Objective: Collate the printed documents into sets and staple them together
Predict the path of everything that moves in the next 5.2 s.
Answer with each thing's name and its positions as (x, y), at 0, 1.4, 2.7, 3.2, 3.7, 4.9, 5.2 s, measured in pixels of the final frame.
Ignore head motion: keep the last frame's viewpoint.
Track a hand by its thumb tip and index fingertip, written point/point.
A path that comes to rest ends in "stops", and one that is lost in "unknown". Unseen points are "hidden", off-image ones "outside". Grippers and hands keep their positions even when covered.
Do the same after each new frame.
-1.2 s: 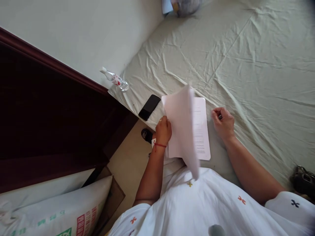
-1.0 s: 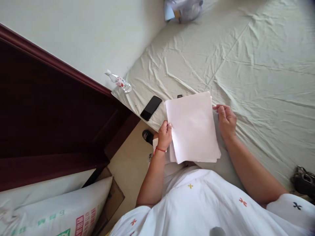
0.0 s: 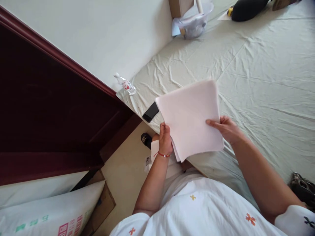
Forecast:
stack of printed paper documents: (191, 120) (202, 145) (207, 147) (206, 145) (206, 145) (203, 146) (204, 148)
left hand: (169, 126)/(168, 125) (184, 137)/(182, 128) (192, 139)/(188, 129) (188, 137)/(186, 128) (189, 139)/(186, 127) (185, 126)/(184, 117) (180, 119)/(182, 120)
right hand: (207, 122)/(206, 124) (214, 130)/(207, 128) (227, 111)/(221, 110) (227, 118)/(226, 119) (226, 117)/(228, 118) (213, 115)/(214, 117) (214, 115)/(213, 116)

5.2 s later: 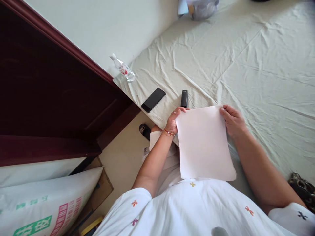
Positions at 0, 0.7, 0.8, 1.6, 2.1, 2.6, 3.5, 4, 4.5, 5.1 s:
stack of printed paper documents: (204, 143) (204, 144) (204, 141) (201, 121) (208, 117) (212, 134) (213, 137) (210, 136) (209, 136) (215, 138)
left hand: (182, 111)/(184, 112) (183, 109)/(184, 110) (184, 111)/(185, 106) (182, 118)/(185, 118) (198, 142)/(201, 139) (178, 110)/(186, 112) (179, 110)/(176, 106) (179, 109)/(179, 103) (176, 110)/(185, 101) (177, 115)/(178, 111)
right hand: (219, 108)/(218, 110) (210, 109)/(208, 111) (213, 105)/(211, 107) (218, 116)/(218, 123) (227, 114)/(226, 122) (228, 128)/(228, 135) (223, 129)/(227, 135) (224, 131)/(223, 137) (223, 132)/(221, 136) (233, 139)/(233, 146)

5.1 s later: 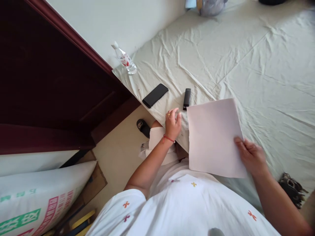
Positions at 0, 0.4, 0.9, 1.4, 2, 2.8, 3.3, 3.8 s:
stack of printed paper documents: (216, 138) (211, 132) (198, 119) stops
left hand: (180, 113)/(180, 108) (184, 127)/(189, 128) (177, 121)/(177, 129) (179, 119)/(177, 128) (182, 119)/(178, 125) (183, 119)/(179, 125) (180, 119)/(178, 126) (179, 119)/(178, 126)
right hand: (234, 140)/(233, 146) (231, 135)/(226, 138) (219, 123)/(219, 127) (220, 122)/(219, 126) (221, 122)/(223, 124) (222, 122)/(222, 120) stops

